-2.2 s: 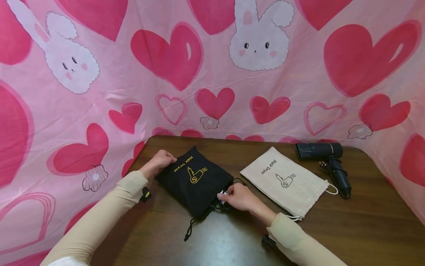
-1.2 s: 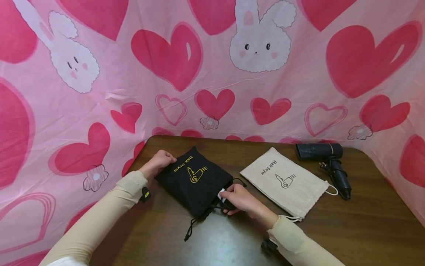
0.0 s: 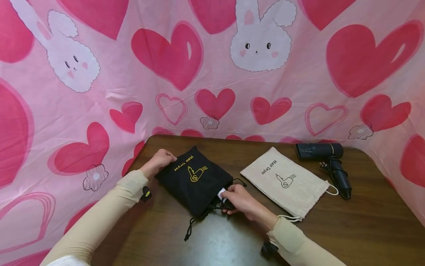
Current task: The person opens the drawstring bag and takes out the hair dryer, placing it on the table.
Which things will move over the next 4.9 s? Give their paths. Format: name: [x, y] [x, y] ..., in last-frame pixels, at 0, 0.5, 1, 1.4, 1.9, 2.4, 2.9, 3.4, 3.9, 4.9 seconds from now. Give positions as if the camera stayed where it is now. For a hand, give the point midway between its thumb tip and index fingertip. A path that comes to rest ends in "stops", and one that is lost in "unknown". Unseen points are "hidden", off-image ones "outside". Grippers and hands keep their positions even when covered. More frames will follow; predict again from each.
right hand: [222, 198] [224, 198] [225, 200] [227, 201] [228, 202] [229, 203] [230, 204] [232, 204] [232, 206] [235, 208]

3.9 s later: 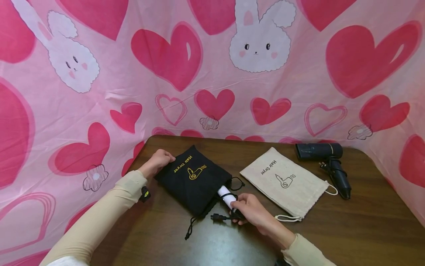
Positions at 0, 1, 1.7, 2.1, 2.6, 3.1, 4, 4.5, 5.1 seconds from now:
right hand: [232, 206] [234, 208] [237, 209] [238, 209] [237, 209] [238, 209] [240, 211] stops

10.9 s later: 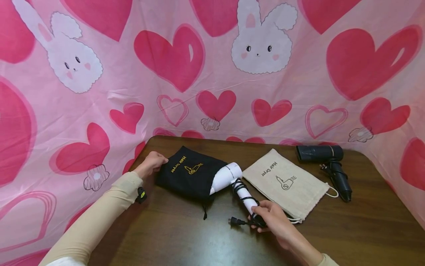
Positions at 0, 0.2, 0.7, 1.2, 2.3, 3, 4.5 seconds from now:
white hair dryer: [237, 185] [238, 185] [238, 186] [239, 185] [239, 183] [241, 178] [236, 164]
left hand: [166, 163] [165, 164] [166, 164] [164, 163] [162, 161] [165, 160] [182, 171]
right hand: [253, 210] [254, 210] [254, 211] [257, 210] [259, 209] [261, 203] [252, 186]

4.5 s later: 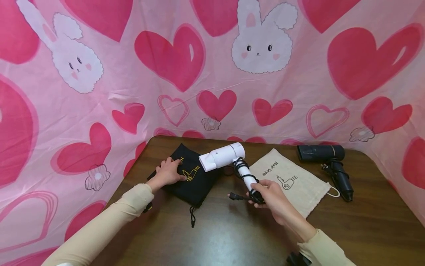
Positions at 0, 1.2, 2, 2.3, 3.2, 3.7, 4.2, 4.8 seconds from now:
black drawstring bag: [187, 175] [185, 177] [183, 179] [182, 179] [180, 180] [179, 180] stops
left hand: [183, 172] [181, 175] [179, 176] [177, 176] [176, 177] [174, 177] stops
right hand: [253, 186] [247, 179] [243, 179] [241, 179] [240, 182] [239, 181] [238, 183] [238, 188]

